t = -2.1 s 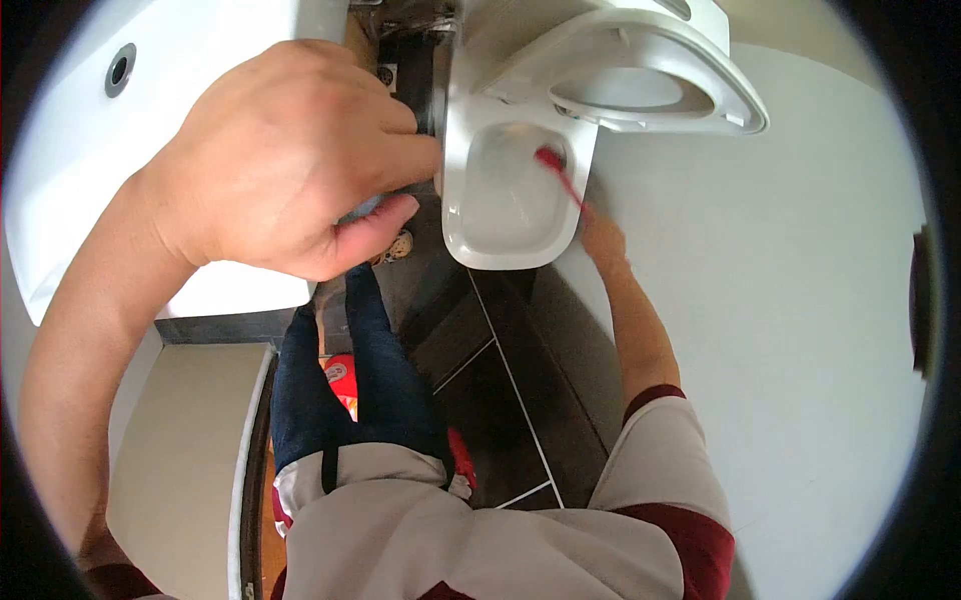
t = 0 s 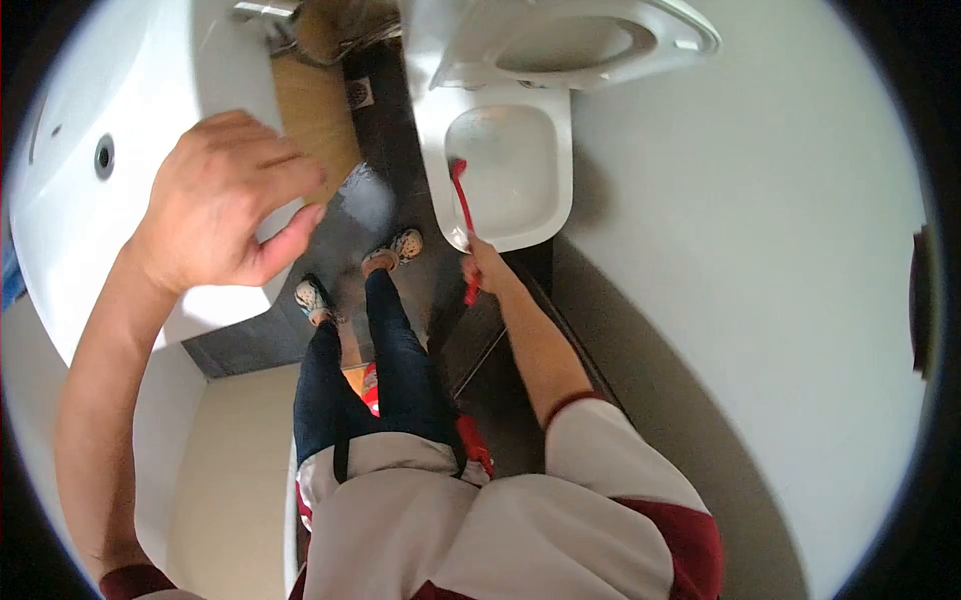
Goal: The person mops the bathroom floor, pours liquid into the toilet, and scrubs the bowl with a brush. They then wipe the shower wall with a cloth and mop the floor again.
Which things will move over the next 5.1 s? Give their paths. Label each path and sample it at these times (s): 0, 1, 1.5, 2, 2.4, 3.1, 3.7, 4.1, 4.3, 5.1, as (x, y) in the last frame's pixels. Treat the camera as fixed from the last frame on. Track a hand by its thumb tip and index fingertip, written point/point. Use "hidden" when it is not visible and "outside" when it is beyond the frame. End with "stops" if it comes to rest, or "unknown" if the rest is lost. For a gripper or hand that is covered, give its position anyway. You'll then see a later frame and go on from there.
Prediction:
red toilet brush: (468, 222) (486, 151) (468, 156) (503, 233) (560, 155) (467, 167) (470, 167) (451, 188) (469, 227) (471, 256)
chrome bidet sprayer: (270, 12) (270, 12) (270, 12) (270, 12) (270, 12) (270, 12) (284, 20) outside (513, 148) (490, 159)
left hand: (292, 210)/(304, 179) (307, 207)/(319, 202) (312, 220)/(312, 204) (321, 222)/(323, 212) (325, 211)/(338, 194) (350, 185)/(357, 133) (263, 16)/outside (467, 50)/(471, 12) (552, 189)/(537, 161) (500, 173)/(490, 161)
right hand: (471, 241)/(467, 254) (474, 152)/(455, 161) (476, 150)/(461, 158) (504, 251)/(499, 255) (562, 175)/(563, 179) (467, 193)/(456, 198) (469, 183)/(461, 190) (447, 213)/(446, 215) (461, 233)/(454, 245) (460, 271)/(448, 280)

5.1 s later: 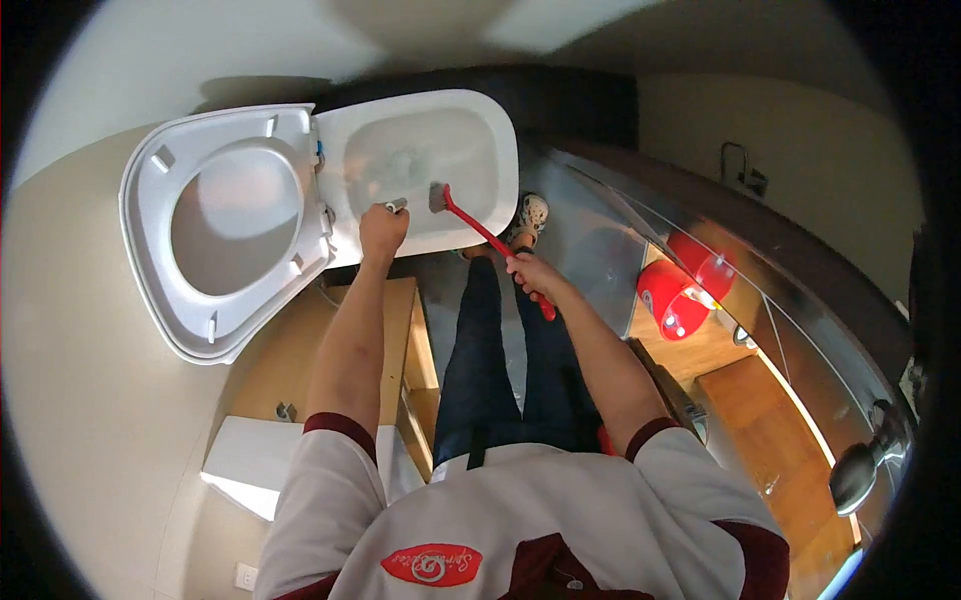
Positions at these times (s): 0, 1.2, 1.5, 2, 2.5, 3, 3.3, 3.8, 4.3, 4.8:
red toilet brush: (493, 242) (484, 232) (474, 233) (490, 229) (472, 202) (476, 204) (490, 218) (459, 246) (490, 224) (532, 240)
chrome bidet sprayer: (392, 208) (394, 204) (396, 215) (286, 415) (281, 446) (470, 266) stops
left hand: (401, 209)/(392, 212) (402, 207)/(393, 211) (400, 220)/(390, 224) (282, 429)/(275, 410) (265, 466)/(257, 443) (214, 420)/(194, 389) (167, 313)/(158, 290) (171, 304)/(159, 281) (175, 302)/(157, 280) (189, 341)/(179, 342)
right hand: (504, 259)/(511, 272) (499, 249)/(500, 264) (501, 259)/(503, 258) (518, 264)/(520, 251) (524, 259)/(522, 244) (500, 232)/(512, 232) (527, 257)/(537, 257) (486, 285)/(496, 279) (515, 257)/(522, 265) (554, 274)/(555, 280)

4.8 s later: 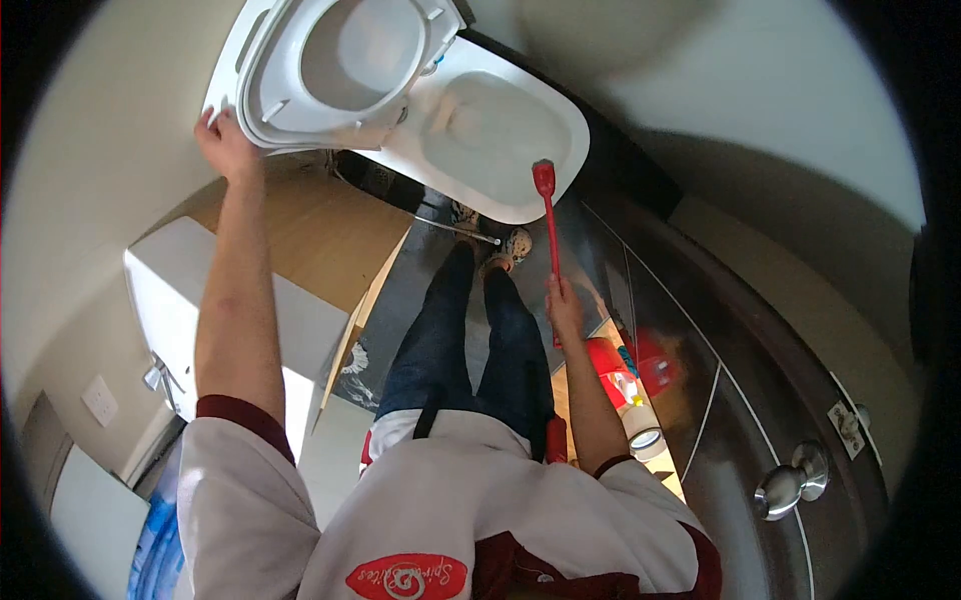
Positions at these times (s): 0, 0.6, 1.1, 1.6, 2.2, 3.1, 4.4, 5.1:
red toilet brush: (553, 243) (572, 264) (568, 284) (542, 260) (544, 285) (574, 308) (539, 282) (536, 280)
chrome bidet sprayer: (483, 237) (491, 253) (447, 230) (463, 242) (463, 242) (484, 254) (201, 262) (220, 262)
left hand: (230, 113)/(216, 110) (486, 269)/(485, 242) (459, 247)/(458, 245) (426, 256)/(426, 255) (452, 279)/(449, 274) (470, 246)/(471, 241) (230, 268)/(240, 240) (232, 238)/(248, 233)
right hand: (554, 277)/(548, 285) (572, 302)/(567, 305) (561, 323)/(555, 322) (531, 302)/(523, 302) (548, 331)/(547, 328) (579, 351)/(578, 352) (531, 329)/(528, 327) (529, 326)/(525, 326)

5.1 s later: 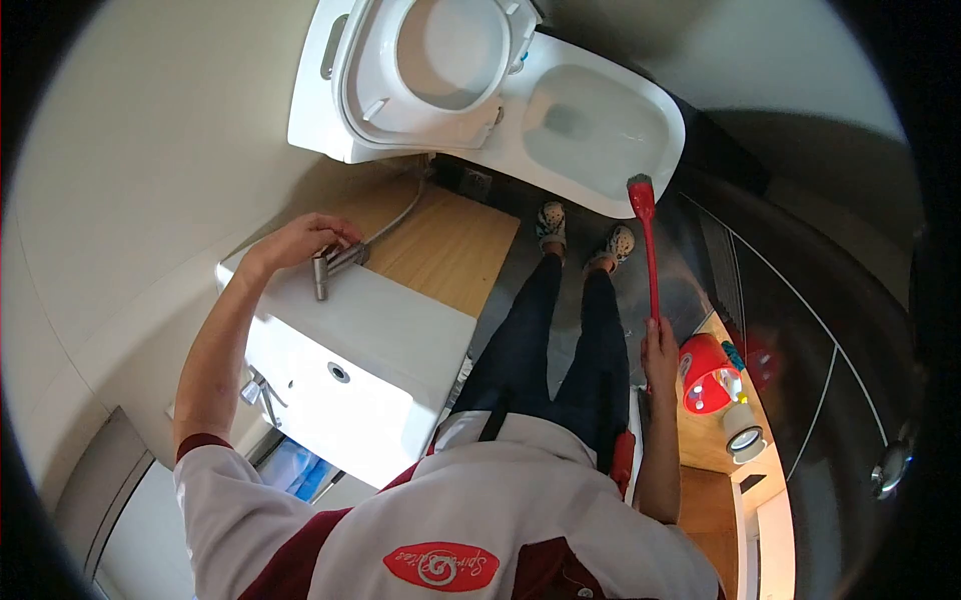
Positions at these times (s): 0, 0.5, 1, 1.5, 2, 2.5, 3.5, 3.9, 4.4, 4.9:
red toilet brush: (653, 273) (657, 275) (654, 290) (664, 379) (674, 463) (699, 410) (725, 382) (725, 382) hidden hidden
chrome bidet sprayer: (332, 267) (331, 268) (331, 283) (366, 307) hidden hidden hidden hidden hidden hidden
red bucket of cleaning supplies: (707, 375) (707, 375) (707, 375) (707, 375) (707, 375) (707, 375) (708, 387) (693, 430) (691, 438) (691, 438)
teal striped cloth: (733, 355) (733, 355) (733, 355) (733, 355) (733, 355) (733, 355) (733, 355) (733, 353) (706, 404) (655, 457)
left hand: (339, 244)/(356, 239) (347, 254)/(340, 243) (338, 256)/(338, 246) (516, 284)/(510, 250) (630, 456)/(637, 434) (664, 437)/(671, 410) (758, 374)/(753, 365) (734, 382)/(729, 369) (732, 428)/(734, 426) (657, 503)/(655, 497)
right hand: (653, 321)/(647, 321) (654, 327)/(651, 326) (654, 339)/(653, 338) (652, 412)/(658, 405) (662, 486)/(668, 481) (713, 425)/(711, 421) (701, 412)/(704, 408) (681, 448)/(681, 447) (694, 444)/(691, 443) (637, 509)/(636, 501)

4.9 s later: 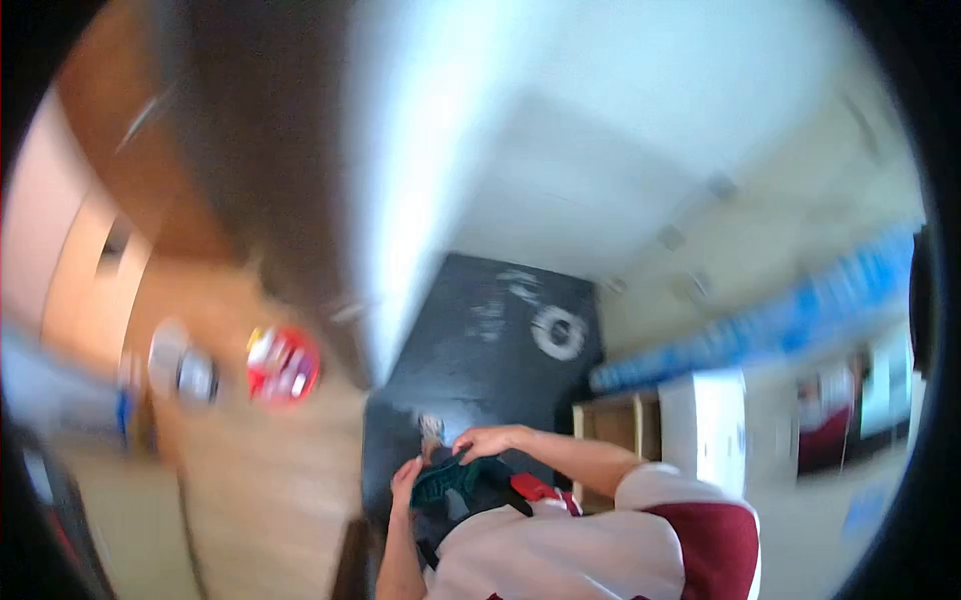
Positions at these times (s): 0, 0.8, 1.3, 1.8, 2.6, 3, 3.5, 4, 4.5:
teal striped cloth: (444, 480) (579, 384) (613, 283) (679, 287) (686, 300) (689, 297) (693, 297) (701, 296) (707, 292)
left hand: (425, 459)/(431, 461) (654, 367)/(651, 352) (655, 277)/(657, 270) (683, 148)/(695, 143) (659, 52)/(667, 46) (654, 52)/(658, 42) (661, 57)/(667, 44) (655, 41)/(659, 26) (681, 77)/(692, 68)
right hand: (469, 461)/(460, 453) (628, 355)/(626, 345) (660, 265)/(648, 258) (712, 285)/(707, 280) (698, 285)/(699, 287) (701, 283)/(702, 284) (702, 280)/(701, 285) (704, 282)/(708, 288) (712, 283)/(717, 281)

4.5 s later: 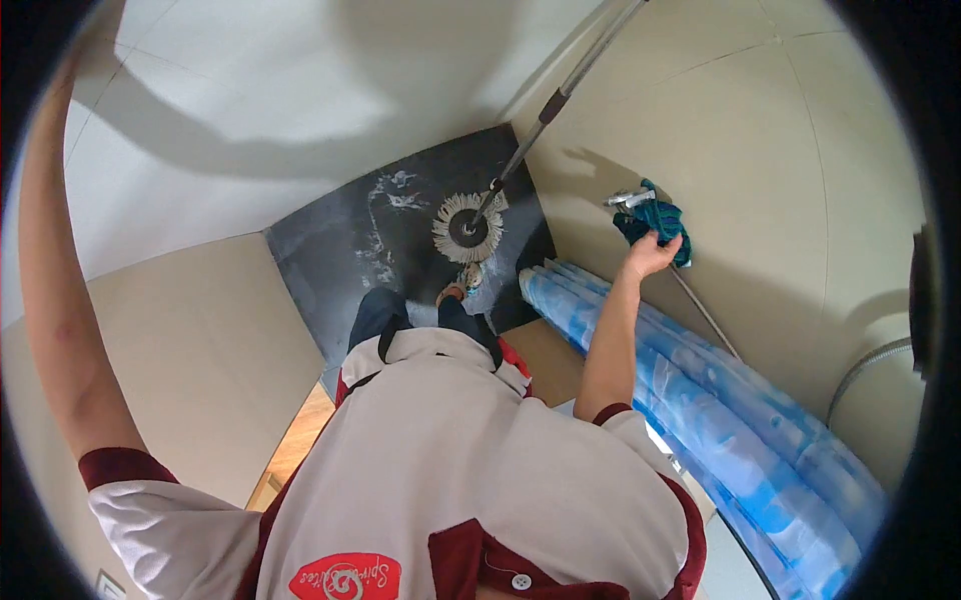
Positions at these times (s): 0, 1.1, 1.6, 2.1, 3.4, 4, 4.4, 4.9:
teal striped cloth: (655, 225) (358, 457) (346, 504) (296, 539) (216, 574) (229, 569) (229, 569) hidden
right hand: (655, 232)/(670, 224) (366, 474)/(349, 439) (371, 509)/(361, 487) (288, 549)/(285, 543) (214, 588)/(212, 583) (249, 550)/(247, 546) (231, 458)/(234, 451) (282, 512)/(290, 508)

